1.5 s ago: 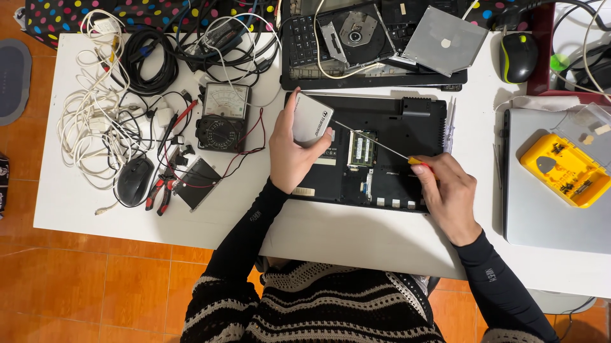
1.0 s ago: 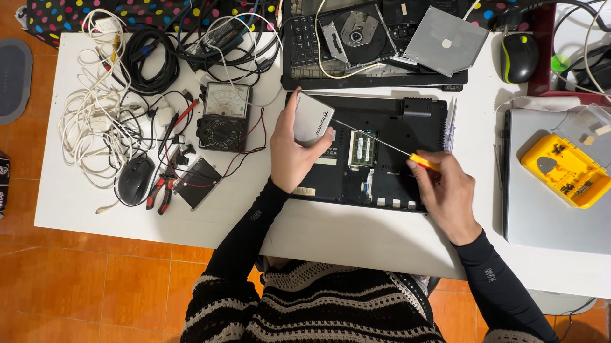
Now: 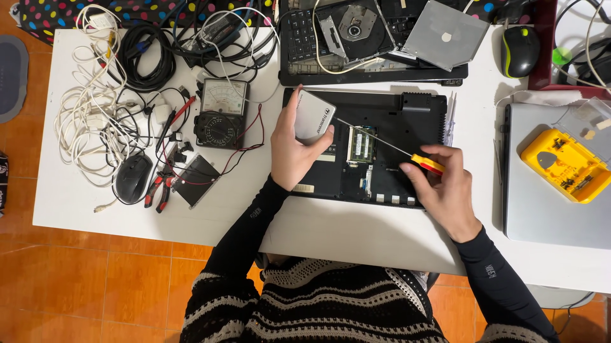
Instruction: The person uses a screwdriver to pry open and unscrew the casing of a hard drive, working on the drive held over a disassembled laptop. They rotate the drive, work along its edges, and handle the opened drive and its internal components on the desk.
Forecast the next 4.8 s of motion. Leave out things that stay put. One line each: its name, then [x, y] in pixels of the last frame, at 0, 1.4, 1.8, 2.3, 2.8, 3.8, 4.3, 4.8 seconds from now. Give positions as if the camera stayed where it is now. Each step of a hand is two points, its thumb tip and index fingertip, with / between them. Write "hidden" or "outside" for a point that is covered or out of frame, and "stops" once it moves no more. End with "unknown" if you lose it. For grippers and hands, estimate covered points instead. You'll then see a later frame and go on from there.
right hand: [411, 163]/[425, 152] [409, 164]/[430, 155] [412, 162]/[426, 156] [411, 163]/[418, 155] [413, 162]/[415, 154] [416, 162]/[416, 155] [417, 160]/[411, 159] [411, 164]/[415, 154]

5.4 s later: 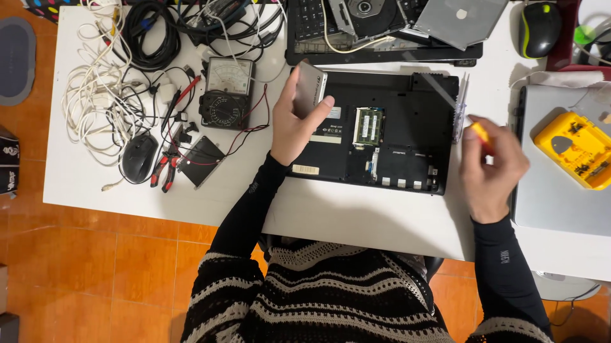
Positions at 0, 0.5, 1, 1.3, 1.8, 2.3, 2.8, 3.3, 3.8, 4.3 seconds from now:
silver Transcend solid-state drive: [309, 90] [317, 95] [309, 97] [311, 95] [315, 98] [319, 96] [324, 99] [325, 98] [324, 91] [361, 83]
screwdriver with red and yellow handle: [458, 110] [503, 98] [494, 117] [478, 126] [466, 123] [464, 119] [461, 116] [463, 114] [459, 118] [459, 118]
left hand: [328, 102]/[303, 63] [314, 94]/[321, 67] [281, 75]/[325, 59] [284, 76]/[327, 55] [286, 78]/[333, 56] [288, 79]/[332, 56] [287, 92]/[334, 61] [289, 89]/[344, 75] [296, 82]/[341, 65] [363, 94]/[374, 62]
right hand: [467, 131]/[469, 124] [513, 120]/[510, 114] [503, 144]/[503, 138] [489, 148]/[493, 145] [474, 150]/[476, 143] [476, 148]/[477, 142] [479, 147]/[477, 140] [481, 145]/[478, 139] [484, 145]/[481, 140] [374, 125]/[375, 125]

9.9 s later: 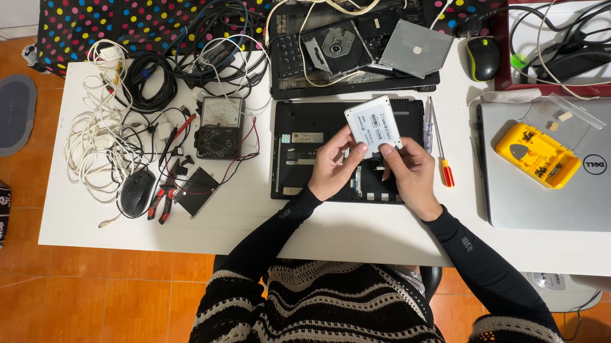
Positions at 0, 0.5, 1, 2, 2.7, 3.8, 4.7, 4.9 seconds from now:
silver Transcend solid-state drive: [373, 125] [373, 126] [368, 124] [333, 126] [337, 125] [353, 142] [364, 153] [363, 151]
left hand: [366, 149]/[366, 124] [363, 147]/[365, 123] [359, 144]/[355, 120] [335, 128]/[314, 108] [342, 126]/[323, 105] [362, 151]/[335, 118] [377, 165]/[356, 126] [377, 165]/[354, 126]
right hand: [385, 148]/[380, 144] [385, 148]/[380, 143] [384, 148]/[381, 142] [518, 156]/[525, 152] [557, 174]/[563, 175] [513, 153]/[523, 147] [382, 142]/[382, 141] [379, 143]/[381, 143]

